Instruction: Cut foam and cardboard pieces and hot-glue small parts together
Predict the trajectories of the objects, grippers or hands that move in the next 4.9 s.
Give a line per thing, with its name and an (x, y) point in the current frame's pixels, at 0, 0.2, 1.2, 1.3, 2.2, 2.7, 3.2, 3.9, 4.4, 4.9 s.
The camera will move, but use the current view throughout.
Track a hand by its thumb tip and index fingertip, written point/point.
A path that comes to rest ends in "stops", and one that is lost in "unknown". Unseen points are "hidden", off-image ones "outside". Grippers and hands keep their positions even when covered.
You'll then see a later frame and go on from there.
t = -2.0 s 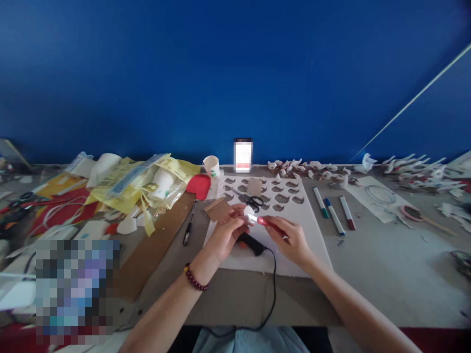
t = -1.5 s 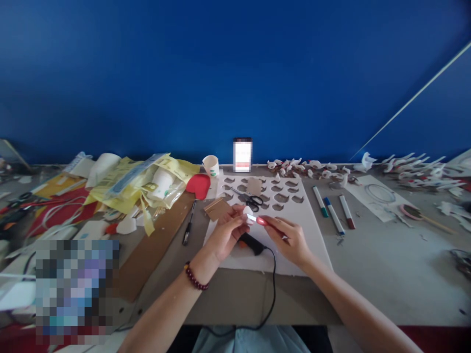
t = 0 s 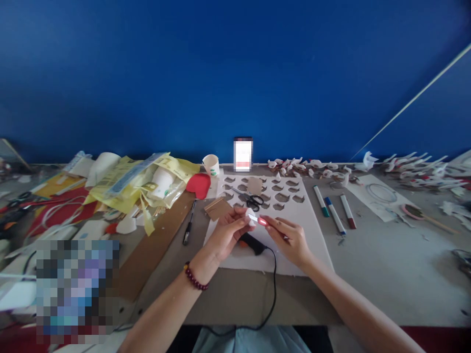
red utility knife: (272, 227) (272, 227) (273, 228) (272, 227) (272, 226) (273, 227) (272, 227) (280, 221) (275, 224) (273, 226)
small white foam piece: (250, 215) (250, 215) (250, 215) (249, 214) (246, 212) (248, 213) (250, 215) (256, 223) (248, 213) (250, 214)
left hand: (250, 218)/(246, 211) (249, 218)/(246, 211) (250, 217)/(247, 212) (249, 217)/(245, 210) (246, 214)/(241, 210) (247, 214)/(243, 209) (250, 217)/(245, 212) (260, 224)/(253, 220) (249, 215)/(244, 207) (250, 215)/(248, 207)
right hand: (268, 227)/(260, 218) (269, 227)/(260, 217) (269, 228)/(261, 217) (269, 227)/(261, 217) (269, 227)/(260, 217) (269, 227)/(261, 216) (269, 227)/(261, 217) (275, 220)/(267, 211) (270, 223)/(263, 216) (269, 225)/(260, 216)

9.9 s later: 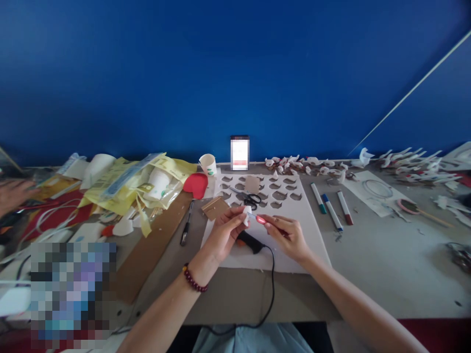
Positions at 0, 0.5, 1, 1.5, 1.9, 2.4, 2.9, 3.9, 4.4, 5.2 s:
left hand: (247, 215)/(245, 209) (247, 216)/(246, 211) (249, 217)/(246, 211) (246, 214)/(244, 208) (248, 215)/(244, 209) (248, 216)/(244, 210) (254, 222)/(250, 217) (248, 216)/(245, 211) (248, 217)/(245, 211) (248, 221)/(245, 217)
right hand: (267, 224)/(257, 217) (267, 226)/(257, 217) (272, 215)/(264, 210) (265, 220)/(258, 215) (264, 223)/(256, 217) (265, 223)/(257, 216) (266, 221)/(257, 216) (266, 224)/(256, 218) stops

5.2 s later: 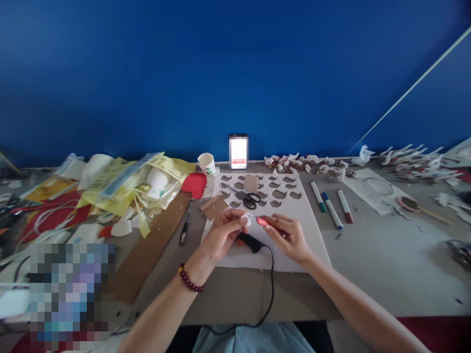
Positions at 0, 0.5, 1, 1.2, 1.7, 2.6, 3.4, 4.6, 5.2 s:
red utility knife: (271, 227) (271, 226) (271, 226) (271, 226) (271, 226) (273, 223) (273, 218) (286, 214) (271, 221)
left hand: (247, 221)/(244, 216) (245, 216)/(242, 212) (245, 215)/(242, 211) (245, 215)/(242, 211) (246, 218)/(244, 212) (250, 218)/(246, 215) (257, 225)/(252, 218) (251, 218)/(249, 214) (254, 221)/(245, 212)
right hand: (266, 226)/(256, 218) (266, 225)/(256, 218) (266, 225)/(256, 218) (265, 225)/(255, 218) (265, 225)/(256, 218) (268, 221)/(258, 215) (261, 223)/(258, 219) (277, 204)/(277, 210) (259, 223)/(258, 224)

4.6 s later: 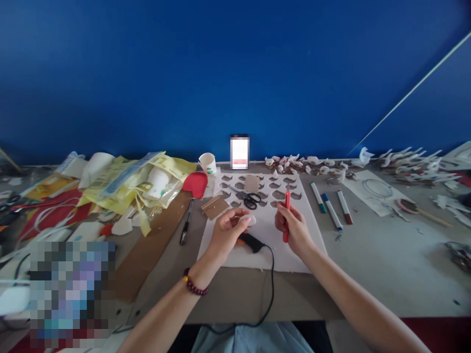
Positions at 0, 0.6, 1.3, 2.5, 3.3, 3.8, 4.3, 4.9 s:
red utility knife: (286, 215) (271, 221) (272, 224) stops
right hand: (278, 204)/(278, 210) (260, 223)/(259, 224) (267, 219)/(259, 225) (263, 226)/(253, 223) (262, 227)/(253, 221) (263, 228)/(254, 221) (262, 227)/(253, 220) (264, 223)/(255, 218)

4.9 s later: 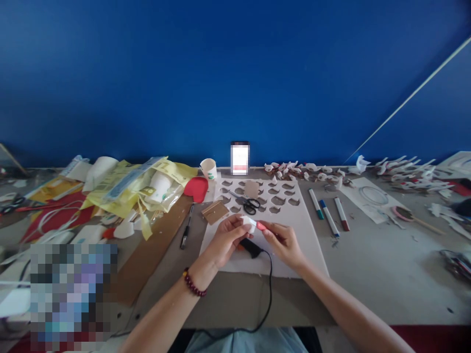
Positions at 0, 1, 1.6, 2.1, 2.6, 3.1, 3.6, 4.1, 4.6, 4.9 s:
red utility knife: (269, 231) (268, 232) (269, 233) (269, 233) (269, 233) (269, 232) (273, 226) (271, 223) (274, 222) (274, 228)
small white foam piece: (249, 225) (246, 221) (246, 220) (246, 220) (248, 223) (250, 226) (260, 236) (256, 229) stops
left hand: (250, 226)/(246, 221) (246, 220)/(242, 220) (247, 222)/(244, 221) (247, 223)/(241, 220) (247, 225)/(242, 221) (252, 228)/(245, 226) (262, 238)/(254, 235) (259, 233)/(252, 227) (218, 202)/(225, 220) (255, 226)/(250, 221)

